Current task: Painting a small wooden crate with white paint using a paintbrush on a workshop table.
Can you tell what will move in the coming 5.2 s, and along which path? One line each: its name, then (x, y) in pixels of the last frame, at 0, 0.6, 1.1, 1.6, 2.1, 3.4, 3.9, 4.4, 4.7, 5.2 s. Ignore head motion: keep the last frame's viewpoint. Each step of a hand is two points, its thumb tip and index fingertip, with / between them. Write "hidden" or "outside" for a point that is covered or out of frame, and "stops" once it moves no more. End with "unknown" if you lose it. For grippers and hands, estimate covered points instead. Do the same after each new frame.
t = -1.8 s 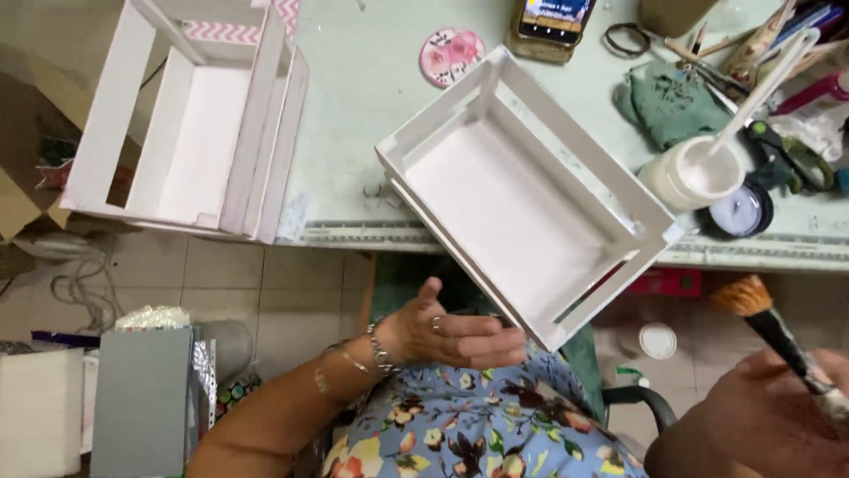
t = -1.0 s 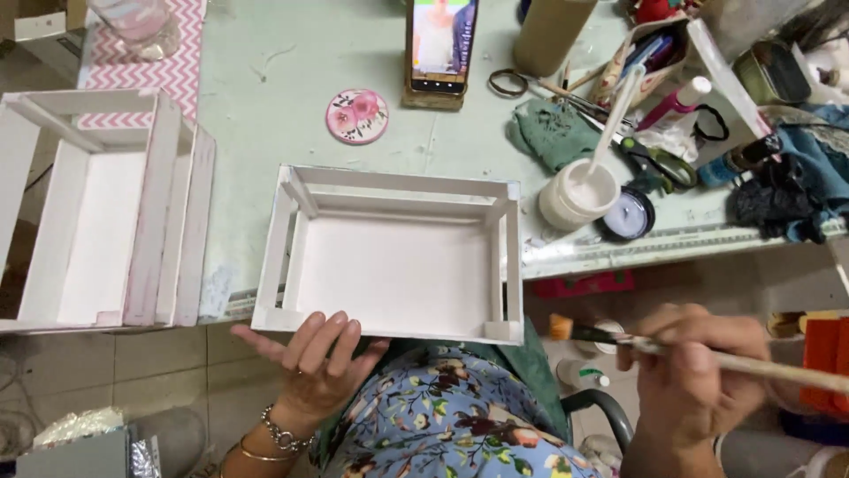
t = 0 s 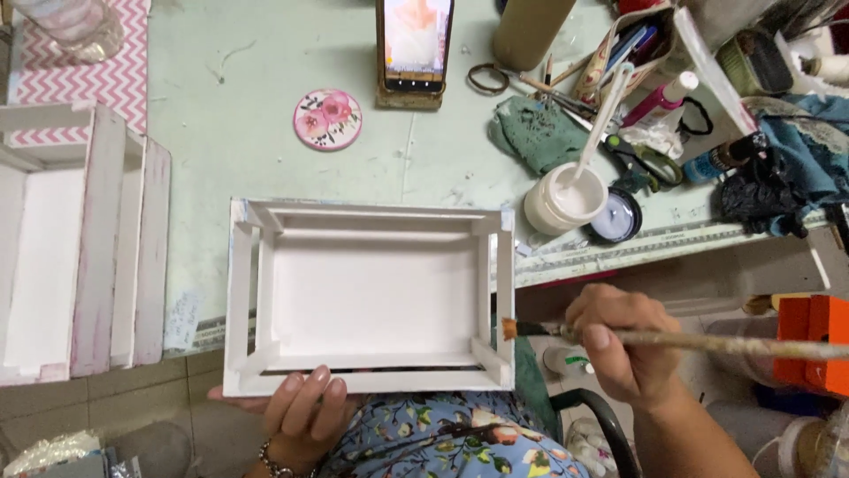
white slatted wooden crate: (371, 297) (373, 305) (374, 299) (368, 279) (361, 278) (361, 295) (378, 300) (376, 306) stops
long-handled paintbrush: (677, 340) (678, 229) (674, 230) (459, 191) (386, 265) (520, 210) (701, 328) (624, 288) (624, 282) (613, 339)
left hand: (371, 385)/(341, 381) (357, 392)/(344, 394) (352, 404)/(346, 388) (355, 362)/(346, 366) (356, 356)/(343, 360) (350, 383)/(344, 391) (363, 385)/(358, 403) (376, 436)/(352, 412) (380, 442)/(359, 420) (373, 449)/(355, 423)
right hand: (594, 329)/(597, 324) (618, 213)/(608, 222) (606, 220)/(600, 227) (417, 234)/(423, 234) (426, 262)/(437, 249) (516, 238)/(516, 241) (712, 330)/(718, 330) (599, 282)/(600, 281) (601, 274)/(608, 273) (590, 335)/(592, 341)

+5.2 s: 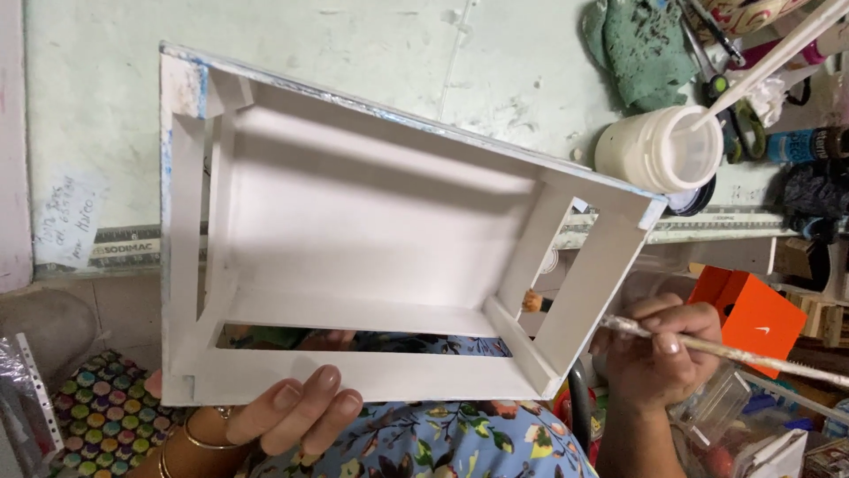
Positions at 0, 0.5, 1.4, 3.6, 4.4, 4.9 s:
white slatted wooden crate: (391, 242) (384, 234) (417, 197) (473, 235) (505, 331) (502, 298)
long-handled paintbrush: (690, 343) (684, 356) (706, 371) hidden outside (726, 411)
left hand: (365, 413)/(353, 394) (350, 400)/(347, 385) (394, 322)/(343, 309) (307, 340)/(310, 354) outside (392, 475)/(82, 454)
right hand: (661, 332)/(654, 334) (652, 348)/(647, 346) (665, 359)/(652, 347) unknown

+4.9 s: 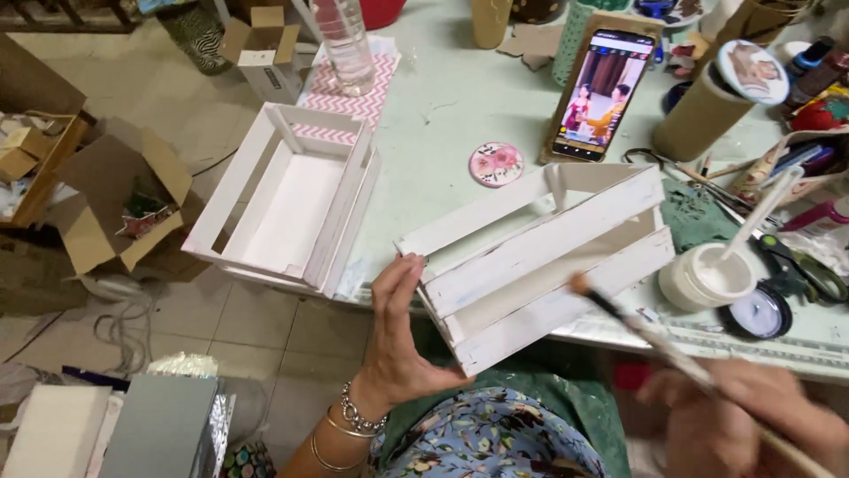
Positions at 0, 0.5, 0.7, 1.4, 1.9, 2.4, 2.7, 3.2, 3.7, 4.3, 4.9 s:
white slatted wooden crate: (537, 260) (528, 247) (532, 250) (527, 246) (535, 242) (518, 249) (524, 244) (524, 243) (524, 246) (519, 246) (483, 259)
long-handled paintbrush: (703, 381) outside outside outside (848, 173) (780, 224) (780, 223) (818, 208) outside (823, 210) outside
white plastic stirring spoon: (756, 219) (756, 219) (756, 219) (756, 219) (770, 233) (778, 255) (779, 260) (780, 243) (789, 237) (775, 228) (783, 222)
left hand: (490, 373)/(419, 269) (474, 349)/(409, 246) (480, 341)/(416, 257) (475, 310)/(414, 249) (474, 328)/(410, 250) (472, 321)/(419, 254) (480, 314)/(426, 255) (485, 311)/(427, 252) (481, 313)/(424, 254) (477, 314)/(424, 248) (404, 270)/(393, 255)
right hand: (725, 393)/(695, 372) outside outside outside (790, 189)/(797, 205) (781, 239)/(794, 244) (787, 232)/(799, 250) (789, 221)/(798, 245) (818, 211)/(816, 228) (787, 210)/(811, 234) outside/(846, 275)

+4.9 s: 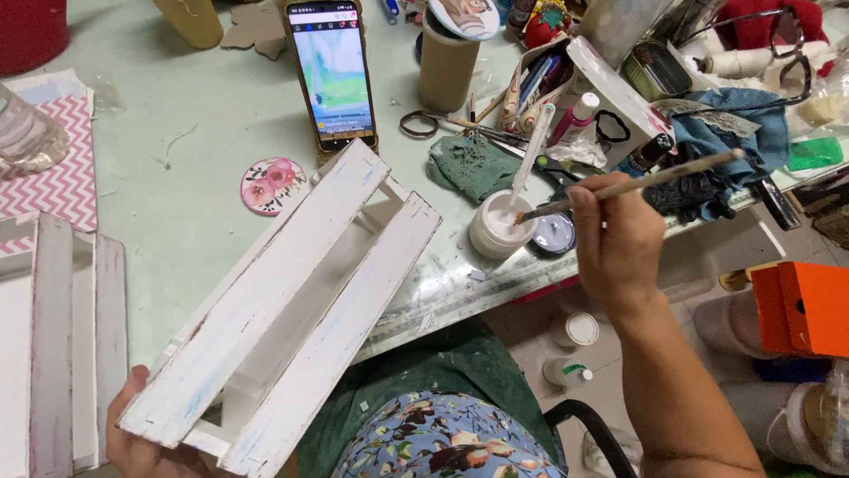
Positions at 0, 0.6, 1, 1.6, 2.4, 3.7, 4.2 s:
white slatted wooden crate: (285, 316) (292, 317) (294, 317) (310, 315) (296, 329) (321, 302) (325, 294)
long-handled paintbrush: (624, 189) (645, 186) (633, 227) (486, 304) (395, 441) (550, 234) (574, 149)
left hand: (180, 393)/(154, 383) (186, 421)/(155, 379) (255, 430)/(151, 409) (294, 441)/(155, 430) (292, 457)/(132, 444) (258, 400)/(179, 384) (185, 376)/(179, 349)
right hand: (584, 189)/(583, 192) (608, 182)/(598, 187) (655, 215)/(626, 224) (470, 295)/(471, 296) (334, 444)/(324, 431) (452, 230)/(443, 233) (471, 157)/(466, 162)

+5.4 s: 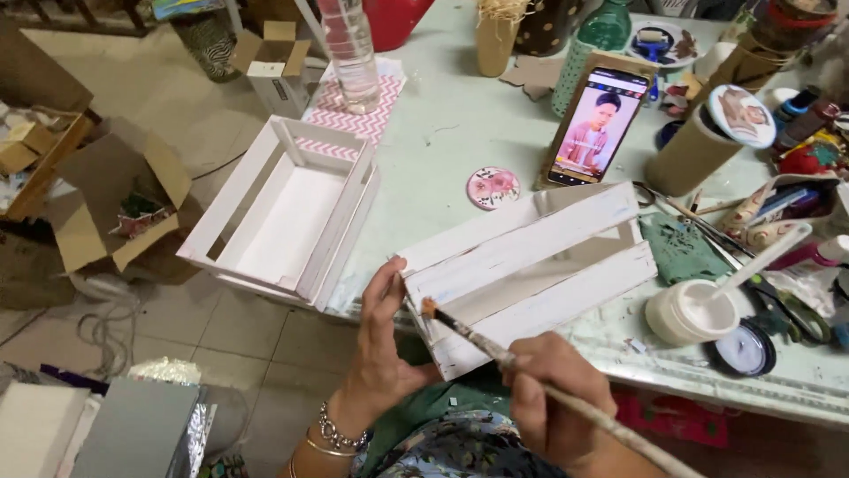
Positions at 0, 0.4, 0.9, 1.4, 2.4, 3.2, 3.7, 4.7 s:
white slatted wooden crate: (524, 275) (510, 278) (492, 281) (488, 280) (498, 279) (496, 279) (494, 277) (515, 279)
long-handled paintbrush: (557, 392) (681, 282) (540, 338) (534, 377) (578, 349) (566, 350) (564, 345) (742, 370)
left hand: (460, 359)/(405, 281) (461, 366)/(397, 286) (449, 366)/(384, 277) (442, 370)/(387, 282) (452, 362)/(395, 283) (452, 360)/(390, 278) (451, 362)/(386, 278) (457, 369)/(405, 284)
right hand: (535, 375)/(530, 366) (688, 286)/(688, 286) (509, 328)/(529, 318) (501, 361)/(521, 345) (540, 329)/(551, 325) (533, 341)/(548, 333) (532, 338)/(544, 329) (705, 355)/(715, 349)

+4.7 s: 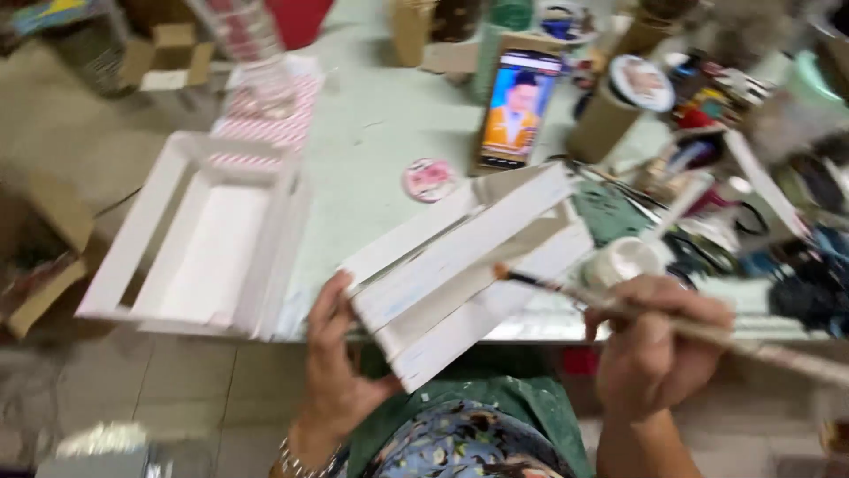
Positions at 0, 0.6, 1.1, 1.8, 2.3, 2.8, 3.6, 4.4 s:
white slatted wooden crate: (464, 272) (454, 278) (436, 282) (438, 282) (466, 276) (463, 279) (450, 272) (464, 271)
long-handled paintbrush: (677, 323) (758, 190) (772, 184) (782, 192) (722, 329) (776, 289) (752, 252) (646, 399)
left hand: (422, 373)/(354, 298) (387, 348)/(339, 280) (329, 295)/(328, 272) (335, 320)/(325, 281) (419, 359)/(353, 283) (417, 371)/(351, 293) (404, 336)/(353, 282) (411, 360)/(351, 289)
right hand: (645, 315)/(652, 308) (719, 188)/(705, 190) (719, 182)/(709, 186) (728, 191)/(716, 194) (652, 298)/(661, 288) (749, 269)/(754, 278) (707, 250)/(707, 254) (592, 362)/(584, 386)

